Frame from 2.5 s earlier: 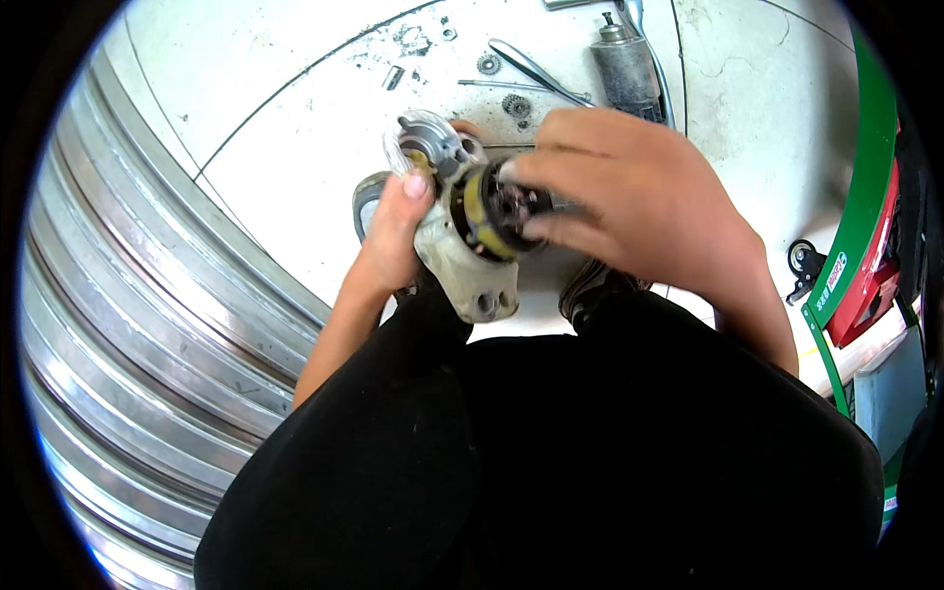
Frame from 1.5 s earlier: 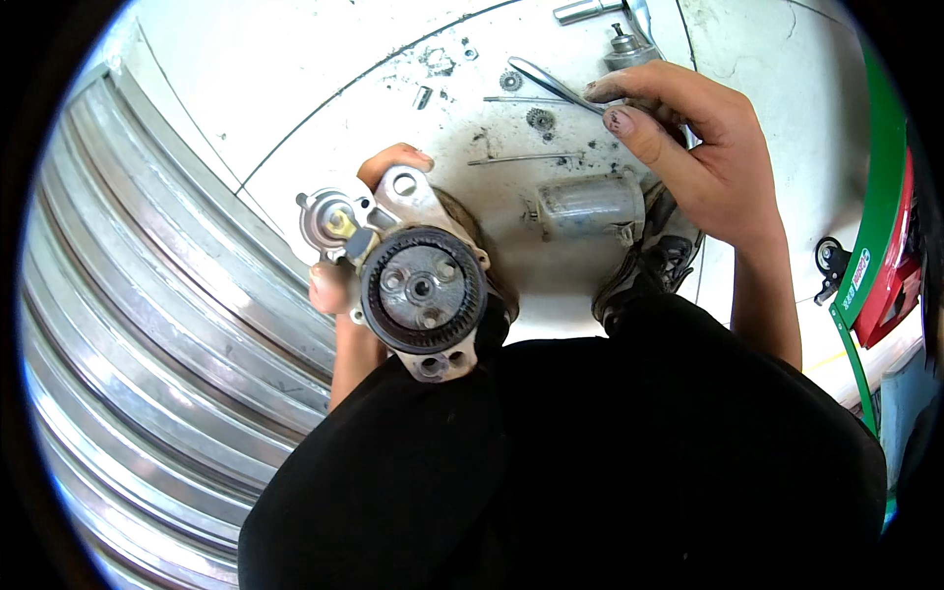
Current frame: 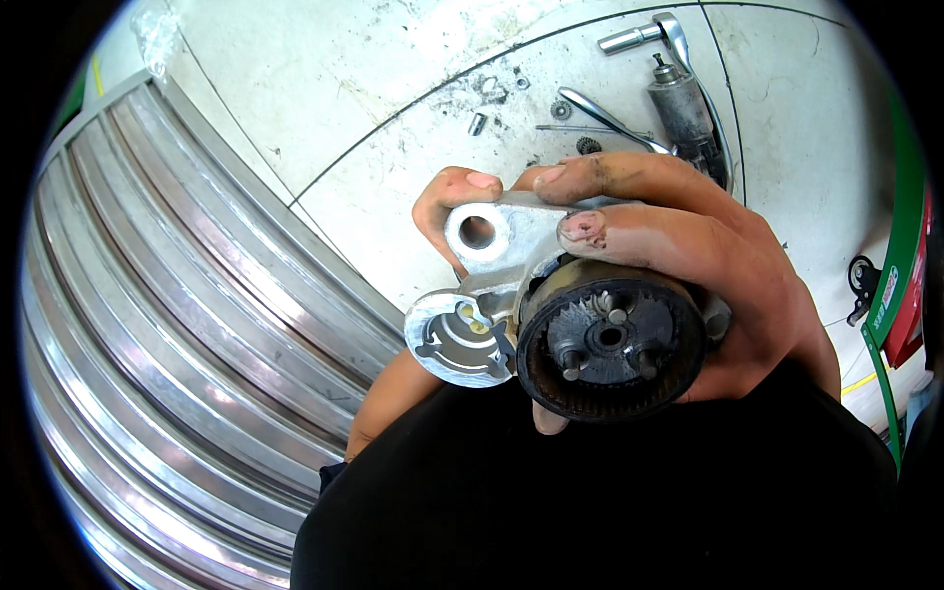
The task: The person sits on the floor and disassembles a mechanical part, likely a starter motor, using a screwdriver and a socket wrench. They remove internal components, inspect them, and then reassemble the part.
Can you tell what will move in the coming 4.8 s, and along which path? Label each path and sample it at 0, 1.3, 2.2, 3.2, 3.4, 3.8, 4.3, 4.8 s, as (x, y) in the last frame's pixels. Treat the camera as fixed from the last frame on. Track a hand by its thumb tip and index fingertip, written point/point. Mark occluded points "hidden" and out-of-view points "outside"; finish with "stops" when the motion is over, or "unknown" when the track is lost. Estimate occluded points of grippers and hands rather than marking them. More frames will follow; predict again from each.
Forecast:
grey starter motor drive housing with ring gear: (558, 313) (673, 111) (616, 236) (593, 242) (593, 233) (649, 159) (687, 147) (684, 148)
left hand: (467, 282)/(496, 202) (599, 220)/(567, 155) (572, 270)/(558, 211) (565, 223)/(584, 196) (549, 209)/(577, 193) (555, 195)/(599, 194) (661, 273)/(600, 219) (664, 285)/(631, 241)
right hand: (605, 389)/(573, 237) (734, 150)/(682, 91) (651, 320)/(699, 103) (634, 298)/(677, 122) (634, 295)/(702, 107) (707, 226)/(698, 73) (771, 160)/(690, 127) (742, 128)/(643, 122)

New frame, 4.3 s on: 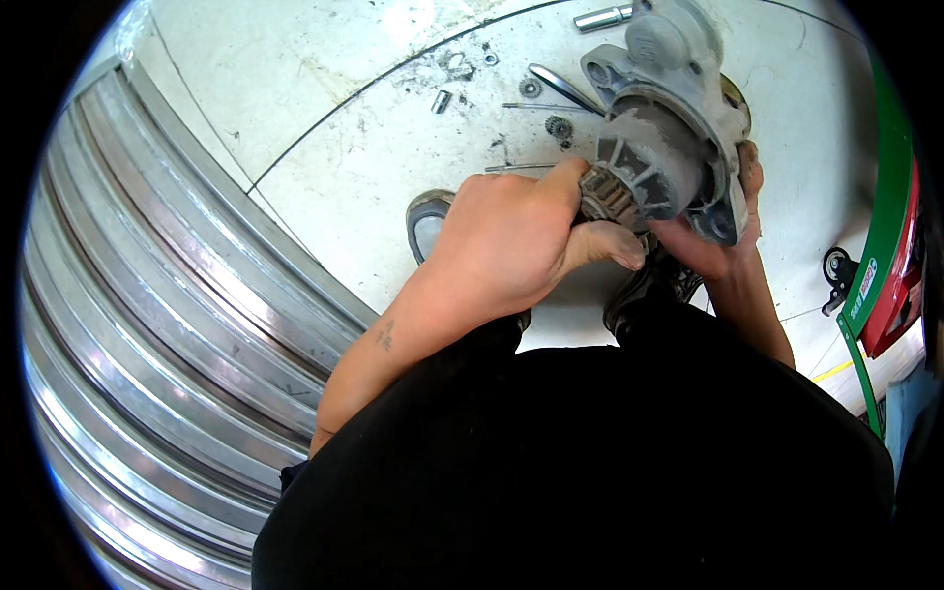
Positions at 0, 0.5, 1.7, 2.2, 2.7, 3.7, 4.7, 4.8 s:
grey starter motor drive housing with ring gear: (667, 125) (663, 127) (661, 133) (661, 133) (691, 135) (667, 144) (641, 128) (641, 128)
left hand: (636, 254)/(571, 198) (640, 267)/(605, 219) (653, 298)/(608, 246) (655, 302)/(606, 247) (637, 314)/(593, 243) (635, 290)/(594, 262) (623, 258)/(579, 245) (621, 260)/(580, 243)
right hand: (753, 145)/(670, 108) (723, 112)/(620, 100) (739, 120)/(603, 125) (730, 120)/(600, 134) (772, 175)/(635, 112) (757, 155)/(603, 123) (711, 128)/(601, 126) (712, 128)/(600, 125)

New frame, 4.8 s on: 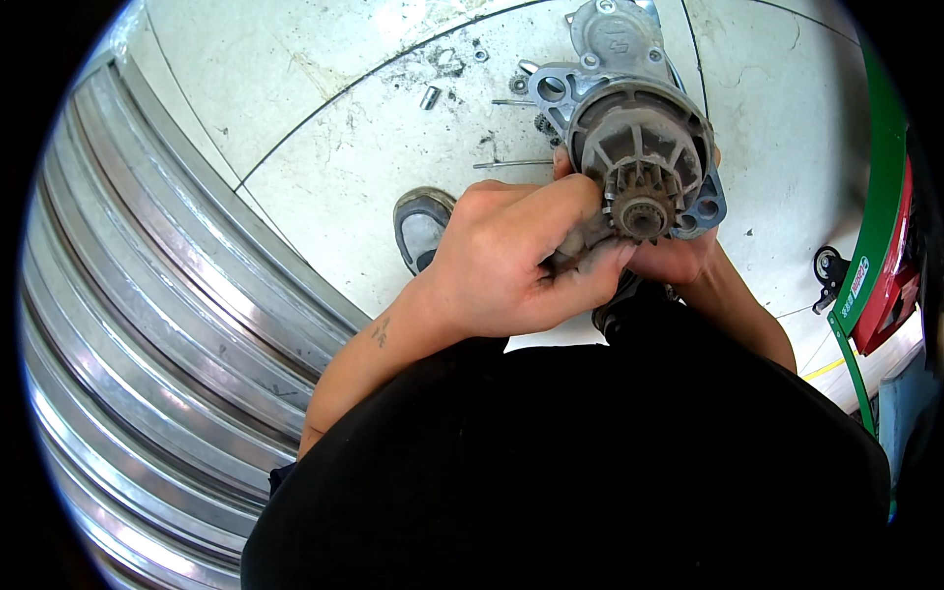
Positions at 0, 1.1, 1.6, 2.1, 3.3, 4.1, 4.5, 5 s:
grey starter motor drive housing with ring gear: (631, 124) (564, 241) (540, 258) (548, 249) (564, 183) (601, 243) (592, 253) (603, 230)
left hand: (612, 256)/(570, 239) (565, 250)/(570, 184) (563, 253)/(568, 184) (571, 248)/(574, 178) (555, 264)/(549, 182) (587, 261)/(604, 165) (585, 292)/(587, 209) (591, 264)/(577, 177)
right hand: (703, 125)/(590, 122) (608, 303)/(603, 165) (588, 333)/(555, 193) (594, 335)/(568, 190) (629, 204)/(618, 98) (662, 276)/(630, 178) (608, 273)/(617, 179) (619, 295)/(636, 158)

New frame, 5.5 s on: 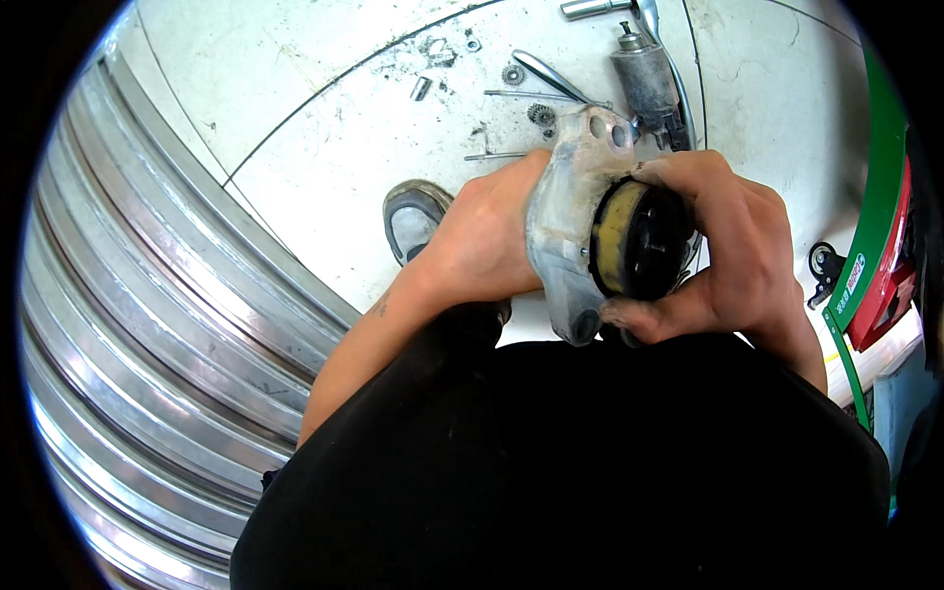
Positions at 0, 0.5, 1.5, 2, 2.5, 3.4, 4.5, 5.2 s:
grey starter motor drive housing with ring gear: (602, 229) (593, 235) (590, 313) (575, 327) (601, 303) (590, 295) (583, 236) (610, 200)
left hand: (590, 251)/(569, 166) (580, 254)/(568, 171) (564, 317)/(604, 235) (569, 329)/(603, 258) (569, 321)/(607, 228) (582, 302)/(597, 222) (565, 233)/(571, 165) (581, 251)/(571, 143)
right hand: (611, 315)/(648, 172) (632, 323)/(623, 158) (642, 328)/(631, 247) (652, 348)/(625, 270) (644, 372)/(648, 202) (655, 368)/(632, 167) (614, 315)/(618, 163) (668, 263)/(686, 115)

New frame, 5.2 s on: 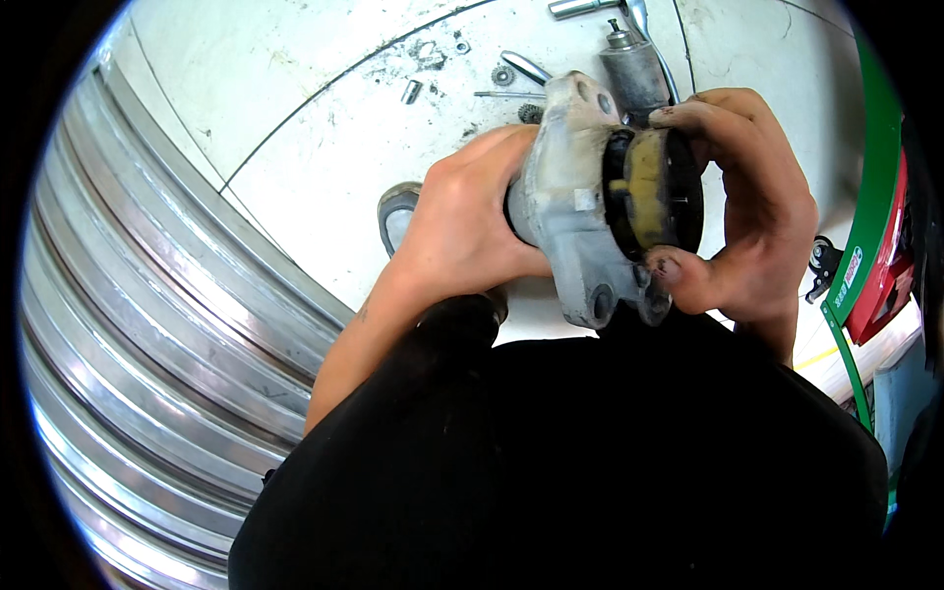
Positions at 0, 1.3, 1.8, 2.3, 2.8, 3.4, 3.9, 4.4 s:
grey starter motor drive housing with ring gear: (602, 199) (547, 259) (518, 187) (516, 191) (541, 261) (573, 289) (552, 190) (552, 185)
left hand: (574, 250)/(563, 143) (522, 267)/(517, 168) (429, 146)/(503, 146) (467, 176)/(520, 167) (561, 284)/(583, 224) (563, 319)/(591, 215) (568, 257)/(534, 136) (564, 217)/(518, 140)
right hand: (660, 262)/(677, 113) (644, 314)/(639, 230) (587, 262)/(598, 136) (578, 261)/(574, 126) (616, 352)/(566, 144) (613, 347)/(581, 190) (622, 260)/(619, 88) (619, 230)/(597, 134)

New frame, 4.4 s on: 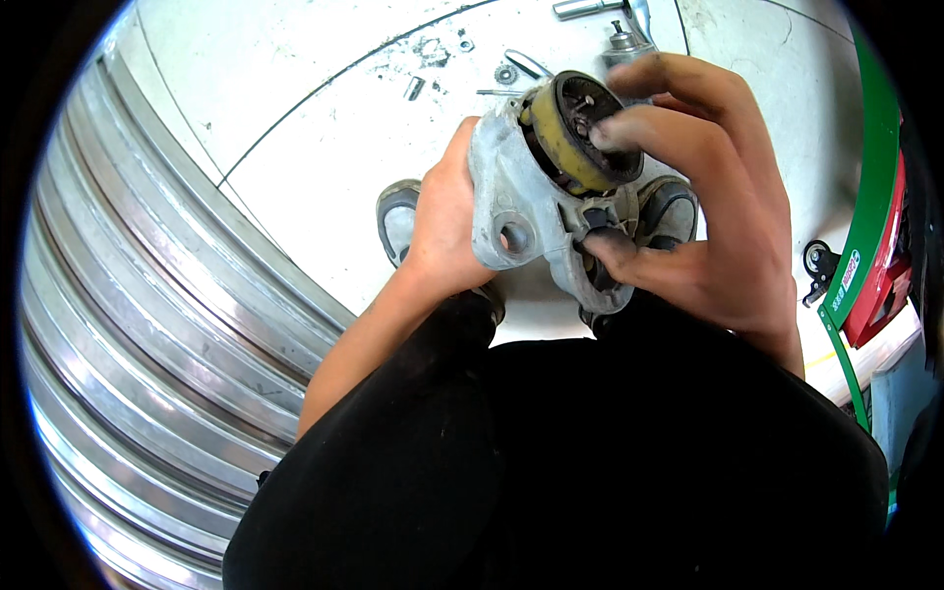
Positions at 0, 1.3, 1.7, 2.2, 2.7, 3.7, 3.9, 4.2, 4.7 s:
grey starter motor drive housing with ring gear: (553, 180) (517, 187) (528, 188) (536, 194) (549, 203) (564, 194) (563, 194) (548, 202) (400, 189)
left hand: (564, 214)/(520, 137) (502, 182)/(420, 123) (508, 232)/(476, 127) (556, 294)/(566, 181) (555, 238)/(517, 140) unknown
right hand: (620, 226)/(600, 125) (588, 269)/(613, 237) (624, 283)/(631, 208) (633, 271)/(641, 184) (605, 280)/(613, 86) (629, 238)/(591, 101) (626, 232)/(590, 97) (614, 237)/(594, 110) (732, 44)/(738, 11)

